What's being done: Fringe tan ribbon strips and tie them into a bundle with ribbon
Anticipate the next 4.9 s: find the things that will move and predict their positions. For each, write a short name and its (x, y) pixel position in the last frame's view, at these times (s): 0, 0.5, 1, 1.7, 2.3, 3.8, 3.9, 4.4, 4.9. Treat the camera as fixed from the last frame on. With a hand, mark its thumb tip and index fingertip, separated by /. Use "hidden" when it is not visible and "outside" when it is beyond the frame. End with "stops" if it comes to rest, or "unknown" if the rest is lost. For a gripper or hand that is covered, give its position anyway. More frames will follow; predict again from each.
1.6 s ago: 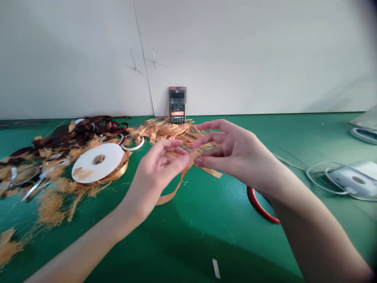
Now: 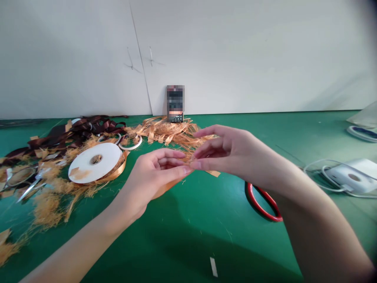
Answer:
tan ribbon strip: (168, 186) (165, 189) (186, 162) (174, 173) (186, 160) (170, 192) (179, 185) (175, 191) (182, 180)
right hand: (193, 163)/(193, 140) (203, 147)/(202, 128) (202, 163)/(187, 143) (205, 163)/(192, 147) (196, 157)/(193, 131) (201, 166)/(192, 141) (200, 166)/(192, 144) (211, 146)/(211, 131) (211, 139)/(214, 137)

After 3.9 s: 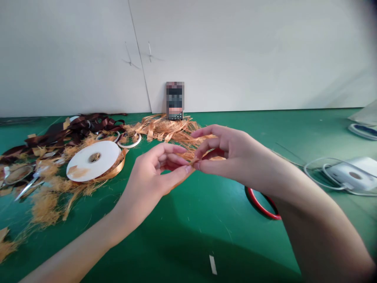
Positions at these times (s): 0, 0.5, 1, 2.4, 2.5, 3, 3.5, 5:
tan ribbon strip: (177, 184) (173, 189) (180, 179) (185, 187) (187, 187) (191, 176) (185, 190) (186, 210)
left hand: (195, 164)/(186, 155) (193, 164)/(185, 156) (190, 166)/(187, 159) (190, 170)/(198, 170) (189, 172)/(198, 175) (189, 171)/(197, 172) (186, 168)/(192, 172) (171, 155)/(178, 159)
right hand: (199, 164)/(191, 141) (210, 143)/(210, 129) (211, 137)/(214, 134) (212, 144)/(233, 153) (209, 140)/(227, 158) (212, 170)/(206, 147) (198, 170)/(193, 153) (197, 181)/(192, 159)

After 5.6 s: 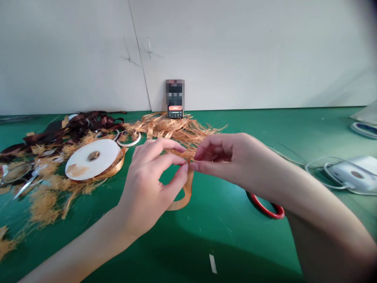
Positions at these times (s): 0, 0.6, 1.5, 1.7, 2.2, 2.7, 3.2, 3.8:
tan ribbon strip: (186, 199) (187, 161) (178, 201) (179, 206) (166, 207) (146, 231) (167, 202) (162, 200)
left hand: (183, 161)/(186, 168) (183, 163)/(187, 167) (183, 163)/(184, 178) (183, 161)/(184, 168) (182, 159)/(186, 160) (181, 162)/(189, 164) (179, 156)/(184, 164) (186, 161)/(182, 170)
right hand: (192, 165)/(198, 165) (200, 164)/(192, 169) (199, 167)/(198, 176) (197, 164)/(194, 170) (193, 164)/(190, 167) (189, 163)/(187, 167) (196, 155)/(194, 166) (199, 147)/(196, 132)

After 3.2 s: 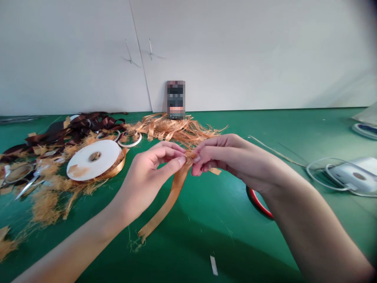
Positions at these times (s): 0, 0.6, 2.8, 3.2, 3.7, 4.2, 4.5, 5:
tan ribbon strip: (169, 203) (164, 201) (155, 223) (156, 210) (156, 207) stops
scissors with red and yellow handles: (255, 197) (255, 197) hidden (256, 167) (224, 177) (225, 180) (227, 180) (260, 167)
left hand: (180, 157)/(186, 165) (188, 162)/(183, 171) (182, 175)/(178, 178) (192, 155)/(191, 151) (190, 159)/(192, 150) (190, 164)/(194, 155) (191, 166)/(195, 157) (192, 166)/(191, 156)
right hand: (197, 156)/(195, 167) (201, 148)/(197, 133) unknown

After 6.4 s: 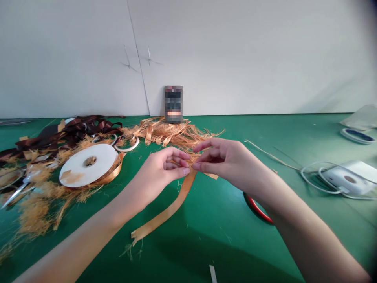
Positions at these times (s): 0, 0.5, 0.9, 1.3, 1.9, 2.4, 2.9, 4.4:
tan ribbon strip: (171, 210) (168, 213) (164, 214) (156, 211) (154, 212) (157, 211) (167, 206) (162, 208)
left hand: (193, 168)/(190, 160) (193, 170)/(189, 157) (193, 173)/(187, 157) (195, 174)/(188, 159) (194, 174)/(189, 160) (190, 176)/(190, 160) (189, 174)/(189, 160) (202, 174)/(191, 158)
right hand: (194, 165)/(193, 154) (193, 166)/(192, 153) (197, 158)/(199, 147) (199, 161)/(199, 151) (204, 157)/(203, 146) (199, 151)/(205, 144) (208, 141)/(217, 138) (201, 165)/(198, 144)

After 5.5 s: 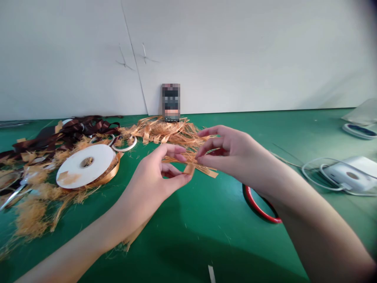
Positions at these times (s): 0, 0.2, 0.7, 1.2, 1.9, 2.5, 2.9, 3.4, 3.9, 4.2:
tan ribbon strip: (148, 220) (151, 218) (152, 216) (151, 217) (156, 205) (178, 206) (176, 204) (173, 201) (167, 203) (159, 204)
left hand: (196, 171)/(186, 153) (197, 171)/(186, 154) (195, 170)/(185, 154) (192, 169)/(184, 152) (187, 159)/(183, 151) (191, 162)/(184, 151) (190, 161)/(184, 151) (192, 163)/(185, 155) (190, 162)/(183, 151) (187, 159)/(179, 148)
right hand: (197, 159)/(196, 139) (195, 163)/(192, 143) (191, 166)/(191, 143) (189, 162)/(190, 141) (181, 153)/(189, 137) (184, 148)/(188, 138) (186, 145)/(189, 137) (189, 148)/(197, 139) (181, 156)/(189, 142) (184, 149)/(193, 137)

